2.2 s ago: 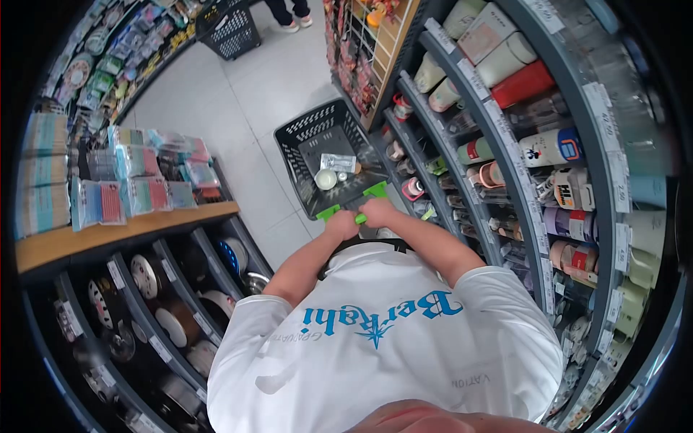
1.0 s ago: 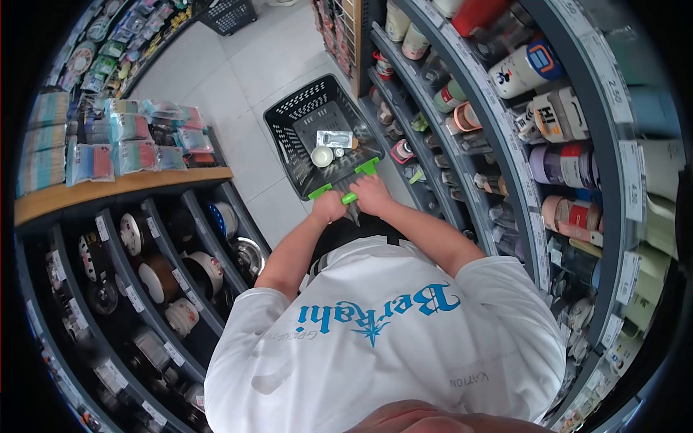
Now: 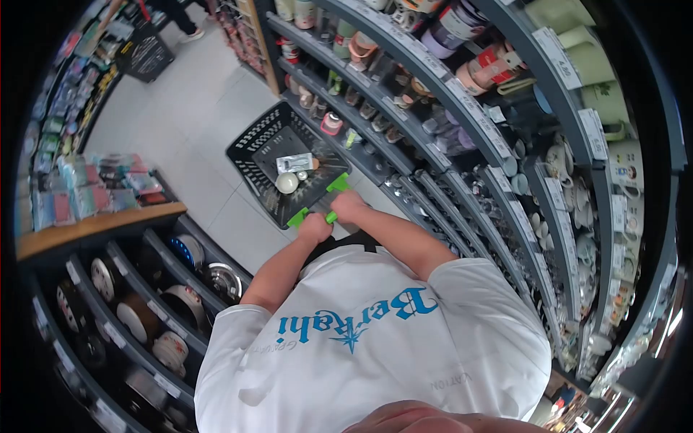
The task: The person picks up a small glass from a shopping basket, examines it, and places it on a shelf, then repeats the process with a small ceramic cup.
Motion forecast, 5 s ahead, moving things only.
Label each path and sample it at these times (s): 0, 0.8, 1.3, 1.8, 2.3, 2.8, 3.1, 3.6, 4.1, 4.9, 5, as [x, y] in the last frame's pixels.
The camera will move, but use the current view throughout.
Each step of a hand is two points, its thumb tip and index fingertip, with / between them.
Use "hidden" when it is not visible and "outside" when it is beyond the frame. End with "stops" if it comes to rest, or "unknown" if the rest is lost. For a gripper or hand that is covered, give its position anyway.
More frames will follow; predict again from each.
black wheeled shopping basket with green handle: [287, 162] [319, 194] [345, 212] stops
small white painted ceramic cup: [302, 175] [302, 175] [302, 175] [302, 175] [302, 175] [302, 175] [302, 175] [351, 218] [352, 216] [371, 223] [376, 229]
left hand: [330, 225]/[327, 223] [381, 250]/[376, 249] [402, 267]/[397, 263] [403, 267]/[397, 265] [410, 275]/[404, 275] [423, 278]/[413, 260] [419, 280]/[419, 266] [408, 284]/[408, 265] [414, 280]/[410, 265] [377, 267]/[365, 250] [380, 261]/[369, 238]
right hand: [342, 216]/[342, 213] [391, 240]/[390, 235] [412, 257]/[412, 252] [411, 261]/[409, 254] [383, 252]/[390, 245] [369, 228]/[369, 224] [361, 221]/[359, 217] [358, 221]/[355, 218] [361, 219]/[355, 213] [388, 225]/[371, 220] [395, 233]/[376, 227]

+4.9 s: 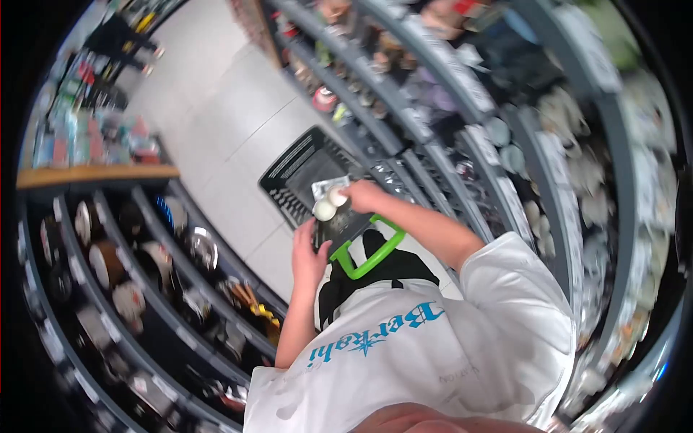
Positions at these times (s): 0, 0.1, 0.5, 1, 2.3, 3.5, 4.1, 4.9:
small white painted ceramic cup: [338, 197] [338, 203] [364, 241] [413, 299] [544, 342] [538, 309] [547, 307] [566, 311]
left hand: [327, 245]/[314, 221] [332, 238]/[317, 206] [369, 256]/[372, 229] [407, 284]/[424, 270] [562, 341]/[561, 322] [548, 280]/[542, 298] [554, 289]/[548, 296] [577, 324]/[571, 288]
right hand: [357, 202]/[339, 195] [359, 210]/[340, 201] [376, 253]/[367, 242] [428, 301]/[427, 296] [535, 350]/[547, 344] [520, 314]/[552, 304] [532, 313]/[559, 308] [553, 317]/[575, 313]

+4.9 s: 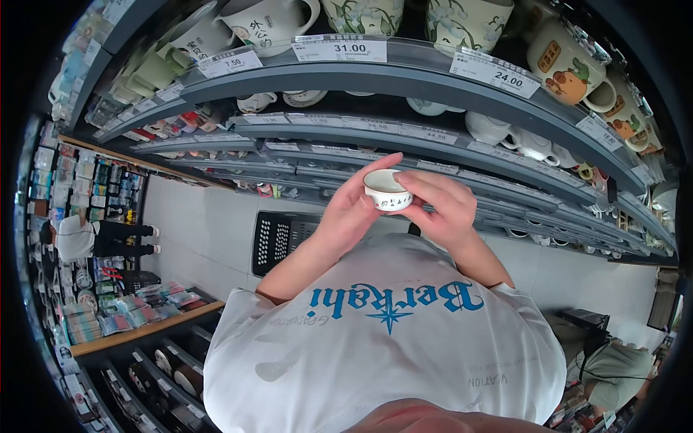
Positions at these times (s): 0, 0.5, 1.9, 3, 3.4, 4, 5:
small white painted ceramic cup: [388, 189] [378, 193] [360, 208] [349, 200] [361, 200] [366, 207] [366, 208]
left hand: [367, 196]/[397, 160] [351, 203]/[391, 156] [366, 252]/[353, 179] [315, 213]/[367, 181] [322, 189]/[378, 182] [332, 200]/[388, 187] [332, 194]/[390, 173]
right hand: [392, 208]/[403, 179] [382, 210]/[406, 175] [372, 234]/[381, 201] [358, 223]/[367, 187] [368, 220]/[376, 191] [369, 216]/[379, 186] [373, 216]/[371, 183]

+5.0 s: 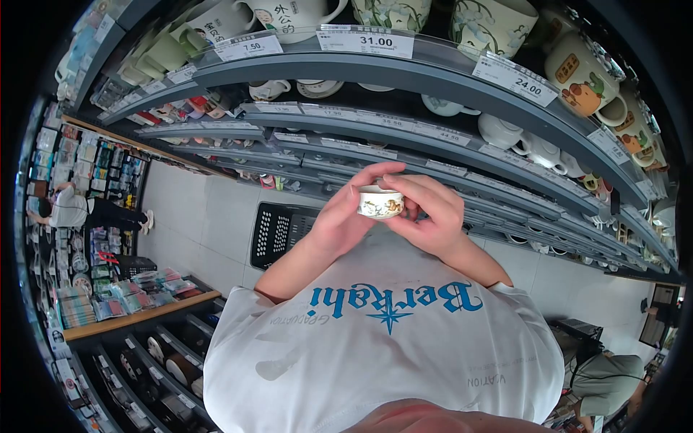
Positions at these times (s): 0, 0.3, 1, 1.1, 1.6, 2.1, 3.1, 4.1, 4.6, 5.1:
small white painted ceramic cup: [380, 202] [378, 203] [379, 209] [381, 211] [381, 214] [333, 218] [259, 236] [289, 221] [338, 218] [379, 214]
left hand: [350, 186]/[404, 169] [350, 188]/[396, 170] [367, 205]/[391, 173] [362, 203]/[393, 176] [362, 211]/[399, 179] [303, 214]/[341, 181] [230, 237]/[280, 202] [260, 234]/[309, 188] [321, 243]/[363, 181] [372, 265]/[391, 168]
right hand: [385, 211]/[387, 178] [381, 213]/[383, 179] [379, 220]/[381, 189] [380, 221]/[383, 191] [385, 223]/[388, 190] [334, 230]/[339, 198] [267, 244]/[261, 221] [298, 235]/[294, 216] [337, 240]/[350, 199] [375, 247]/[395, 190]

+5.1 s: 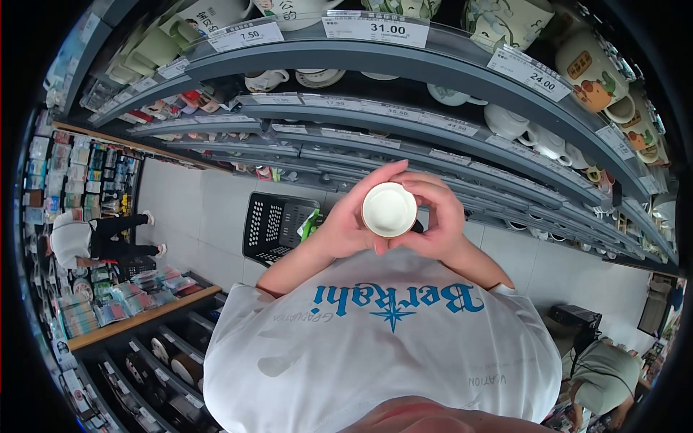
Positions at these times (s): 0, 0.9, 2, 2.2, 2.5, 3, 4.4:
left hand: [385, 263]/[399, 161] [350, 210]/[398, 153] [383, 240]/[394, 185] [384, 243]/[389, 185] [382, 242]/[387, 190] [382, 247]/[379, 193] [394, 247]/[393, 201]
right hand: [385, 243]/[406, 185] [386, 240]/[407, 187] [385, 237]/[414, 198] stops

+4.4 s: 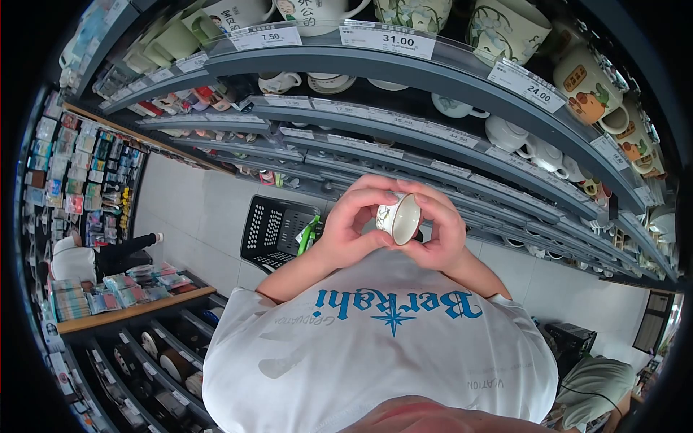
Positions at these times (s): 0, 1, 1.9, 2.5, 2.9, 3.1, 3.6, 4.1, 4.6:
small white painted ceramic cup: [398, 219] [396, 209] [394, 210] [395, 211] [396, 211] [399, 206] [392, 192] [379, 190] [367, 197]
left hand: [393, 246]/[394, 200] [395, 241]/[386, 191] [397, 245]/[388, 196] [397, 247]/[387, 190] [397, 247]/[387, 192] [391, 237]/[387, 182] [363, 182]/[392, 173] [358, 178]/[379, 170] [344, 182]/[360, 181]

